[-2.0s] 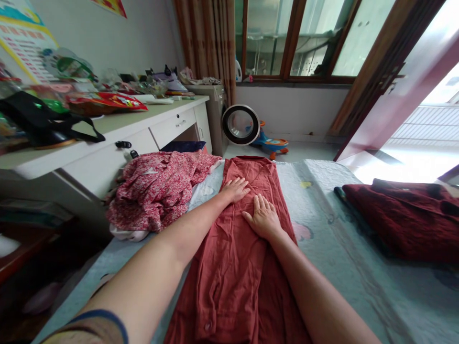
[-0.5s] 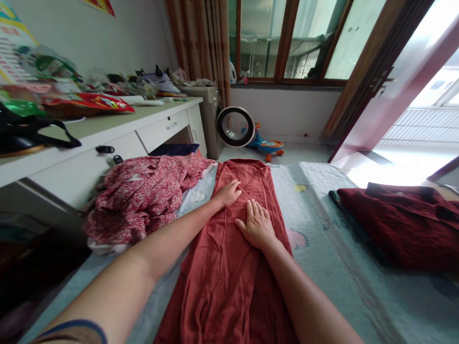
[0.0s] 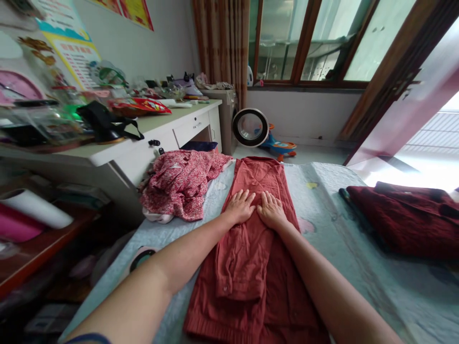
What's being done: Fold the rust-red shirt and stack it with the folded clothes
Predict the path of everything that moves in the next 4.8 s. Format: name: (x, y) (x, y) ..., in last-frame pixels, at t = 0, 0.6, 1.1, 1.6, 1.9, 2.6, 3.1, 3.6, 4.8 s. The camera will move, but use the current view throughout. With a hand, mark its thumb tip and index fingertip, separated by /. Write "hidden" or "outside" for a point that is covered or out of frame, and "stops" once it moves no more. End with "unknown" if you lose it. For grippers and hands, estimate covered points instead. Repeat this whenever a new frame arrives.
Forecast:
rust-red shirt: (252, 234) (252, 234) (256, 236) (257, 239) (257, 238) (258, 242) stops
left hand: (256, 207)/(254, 194) (252, 207)/(257, 198) (254, 244)/(256, 226) (259, 251)/(257, 233) (252, 253)/(257, 240) (233, 281)/(243, 269) (228, 293)/(241, 285) (215, 284)/(227, 280) (236, 290)/(238, 292)
right hand: (259, 205)/(263, 192) (254, 252)/(253, 228) (273, 293)/(249, 286) (257, 295)/(246, 288) (257, 294)/(244, 284) (262, 287)/(256, 286) (265, 291)/(255, 286) (266, 297)/(253, 289) (274, 318)/(251, 311)

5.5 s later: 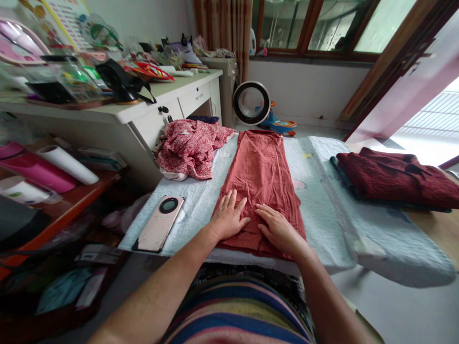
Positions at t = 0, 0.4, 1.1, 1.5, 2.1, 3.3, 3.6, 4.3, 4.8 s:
left hand: (248, 219)/(245, 198) (247, 219)/(244, 196) (260, 213)/(253, 191) (259, 215)/(253, 193) (264, 169)/(266, 160) (267, 168)/(267, 160) (267, 170)/(267, 160) (263, 169)/(268, 163) (261, 167)/(266, 160)
right hand: (260, 224)/(251, 211) (251, 201)/(243, 190) (248, 182)/(249, 171) (248, 175)/(249, 165) (273, 167)/(273, 168) (276, 168)/(277, 170) (275, 168)/(271, 161) (267, 175)/(274, 168) (265, 176)/(267, 167)

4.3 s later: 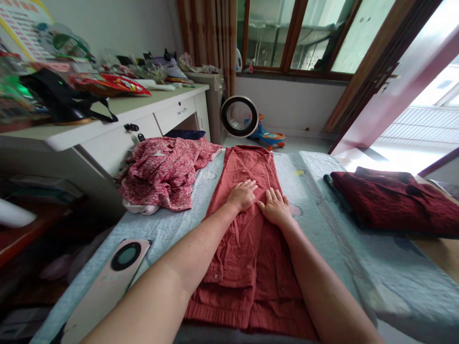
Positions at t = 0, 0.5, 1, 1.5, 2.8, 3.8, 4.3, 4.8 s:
left hand: (253, 194)/(258, 186) (250, 191)/(256, 182) (254, 193)/(258, 185) (254, 194)/(258, 186) (251, 199)/(255, 190) (231, 227)/(231, 211) (234, 233)/(230, 211) (232, 233)/(232, 213)
right hand: (257, 201)/(265, 191) (255, 202)/(258, 189) (254, 210)/(262, 195) (253, 215)/(256, 201) (240, 234)/(249, 210) (236, 215)/(232, 203) (239, 216)/(241, 203) (230, 203)/(228, 193)

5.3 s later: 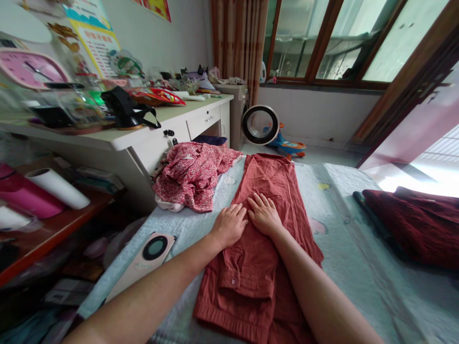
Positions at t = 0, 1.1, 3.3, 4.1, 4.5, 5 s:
rust-red shirt: (264, 239) (264, 239) (262, 228) stops
left hand: (247, 221)/(247, 210) (242, 197)/(248, 191) (250, 168)/(249, 166) (260, 176)/(257, 169) (264, 174)/(256, 166) (259, 169)/(258, 163)

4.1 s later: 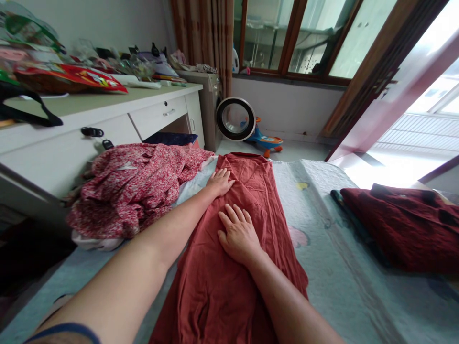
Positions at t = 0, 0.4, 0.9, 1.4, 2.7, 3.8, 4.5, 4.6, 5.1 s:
left hand: (234, 180)/(230, 172) (239, 177)/(230, 167) (233, 172)/(231, 165) (235, 189)/(234, 183) (242, 184)/(233, 169) (241, 183)/(232, 169) (232, 193)/(234, 183) (232, 199)/(232, 188) (226, 233)/(226, 213)
right hand: (218, 232)/(218, 213) (218, 232)/(218, 213) (218, 232)/(218, 213) (218, 232)/(218, 213) (227, 223)/(223, 212) (238, 216)/(237, 199) (232, 222)/(237, 202) stops

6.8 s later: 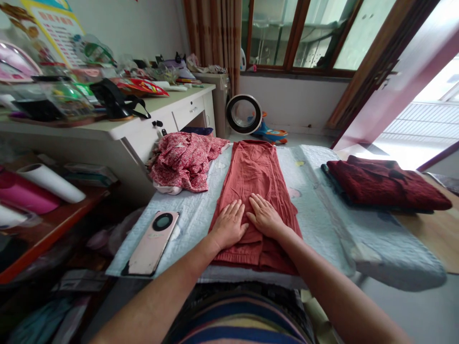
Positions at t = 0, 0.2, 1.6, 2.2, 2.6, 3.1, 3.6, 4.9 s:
left hand: (248, 224)/(245, 206) (247, 224)/(245, 206) (251, 238)/(259, 233) (254, 258)/(260, 234) (257, 277)/(263, 236) (254, 249)/(257, 227) (245, 240)/(246, 222) (249, 243)/(256, 236)
right hand: (248, 214)/(248, 199) (255, 217)/(256, 201) (266, 252)/(263, 246) (265, 249)/(261, 256) (269, 238)/(265, 222) (305, 229)/(298, 218) (265, 242)/(261, 222) (259, 252)/(252, 228)

